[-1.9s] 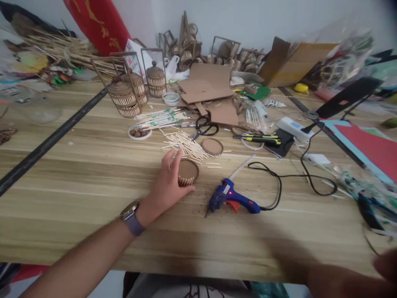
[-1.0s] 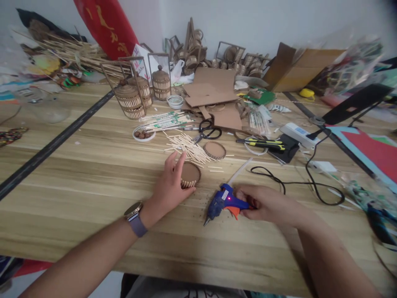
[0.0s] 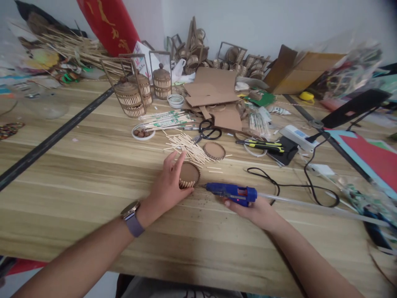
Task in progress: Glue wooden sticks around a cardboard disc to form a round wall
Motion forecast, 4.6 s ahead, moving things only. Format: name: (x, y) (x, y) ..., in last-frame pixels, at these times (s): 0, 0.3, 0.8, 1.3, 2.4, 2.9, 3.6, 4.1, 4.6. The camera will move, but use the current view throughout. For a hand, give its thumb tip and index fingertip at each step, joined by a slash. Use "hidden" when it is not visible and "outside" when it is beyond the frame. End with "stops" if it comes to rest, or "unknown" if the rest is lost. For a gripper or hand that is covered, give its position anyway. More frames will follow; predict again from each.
blue hot glue gun: (232, 192) (226, 195) (225, 195) (223, 196) (223, 197) (223, 197) (231, 203) (223, 209) (223, 209)
right hand: (223, 202)/(220, 199) (219, 202)/(218, 199) (219, 200)/(218, 199) (217, 200)/(219, 201) (216, 201)/(220, 203) (216, 202)/(221, 204) (232, 197)/(245, 214) (222, 174)/(217, 175) (216, 175)/(211, 174)

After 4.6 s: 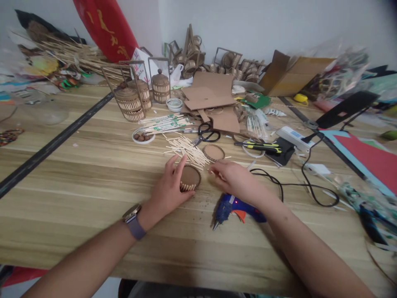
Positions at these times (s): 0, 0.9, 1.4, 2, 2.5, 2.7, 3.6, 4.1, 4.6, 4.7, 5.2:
blue hot glue gun: (226, 205) (226, 205) (226, 205) (226, 205) (226, 205) (226, 205) (242, 192) (229, 190) (224, 193) stops
short wooden stick: (212, 172) (197, 188) (196, 188) (196, 188) hidden hidden hidden hidden hidden hidden hidden
right hand: (216, 176)/(211, 176) (201, 188)/(200, 192) (199, 188)/(200, 192) (198, 188)/(197, 190) (221, 187)/(224, 191) (239, 205)/(241, 203) (241, 204)/(236, 195) (219, 197)/(218, 196) (216, 198)/(216, 200) stops

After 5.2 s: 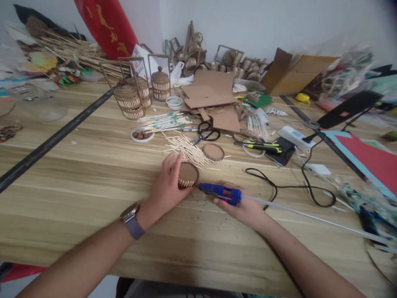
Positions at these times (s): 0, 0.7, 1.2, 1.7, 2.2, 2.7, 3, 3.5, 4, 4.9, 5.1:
blue hot glue gun: (221, 193) (221, 193) (221, 193) (225, 188) (226, 207) (222, 210) stops
short wooden stick: (213, 169) (213, 169) (213, 169) (213, 169) (213, 169) (210, 169) (211, 169) (204, 182) (198, 187) (197, 187) hidden
right hand: (214, 197)/(215, 198) (213, 197)/(215, 198) (213, 197)/(216, 200) (217, 193)/(217, 191) (227, 195)/(246, 210) (216, 169)/(211, 168) (218, 169)/(214, 167) (210, 186)/(203, 188) (200, 188)/(198, 190) (197, 187)/(199, 189) (198, 189)/(196, 182)

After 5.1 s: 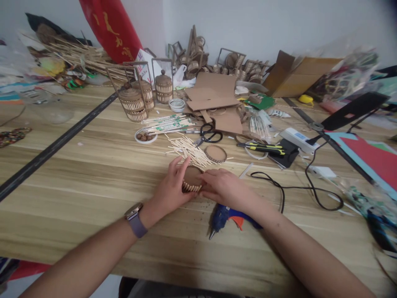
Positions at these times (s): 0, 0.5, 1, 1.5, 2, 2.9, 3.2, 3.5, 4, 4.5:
blue hot glue gun: (224, 214) (226, 209) (229, 204) (239, 186) (231, 190) (228, 192) stops
right hand: (201, 191)/(199, 184) (243, 223)/(244, 213) (244, 214)/(248, 211) (230, 200)/(227, 193) (223, 201)/(221, 197) stops

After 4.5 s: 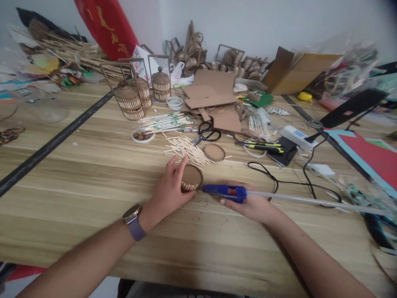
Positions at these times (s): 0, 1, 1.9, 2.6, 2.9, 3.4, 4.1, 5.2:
blue hot glue gun: (226, 192) (222, 211) (222, 211) (222, 211) (222, 211) (222, 211) (224, 206) (249, 182)
short wooden stick: hidden (212, 168) (204, 182) (198, 187) (198, 187) (197, 188) hidden hidden
right hand: (219, 199)/(217, 193) (215, 168)/(214, 172) (205, 179)/(206, 180) (201, 187)/(201, 190) (201, 187)/(201, 190) (200, 187)/(200, 189) (246, 215)/(240, 209) (241, 196)/(240, 191)

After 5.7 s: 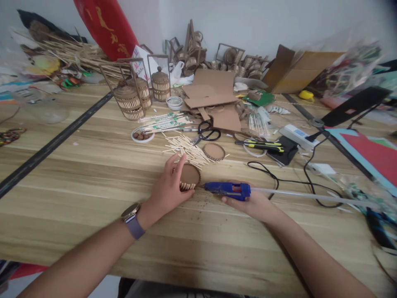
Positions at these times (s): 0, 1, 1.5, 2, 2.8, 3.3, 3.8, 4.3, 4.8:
blue hot glue gun: (230, 190) (224, 194) (224, 194) (224, 195) (219, 204) stops
short wooden stick: hidden hidden hidden hidden hidden (197, 158) (204, 160) (198, 184) (197, 187)
right hand: (219, 198)/(218, 194) (216, 200)/(217, 193) (216, 199)/(219, 197) (216, 199)/(220, 200) (231, 184)/(242, 196) (200, 161)/(198, 164) (208, 166)/(205, 168) (202, 186)/(199, 187) (200, 188)/(199, 189)

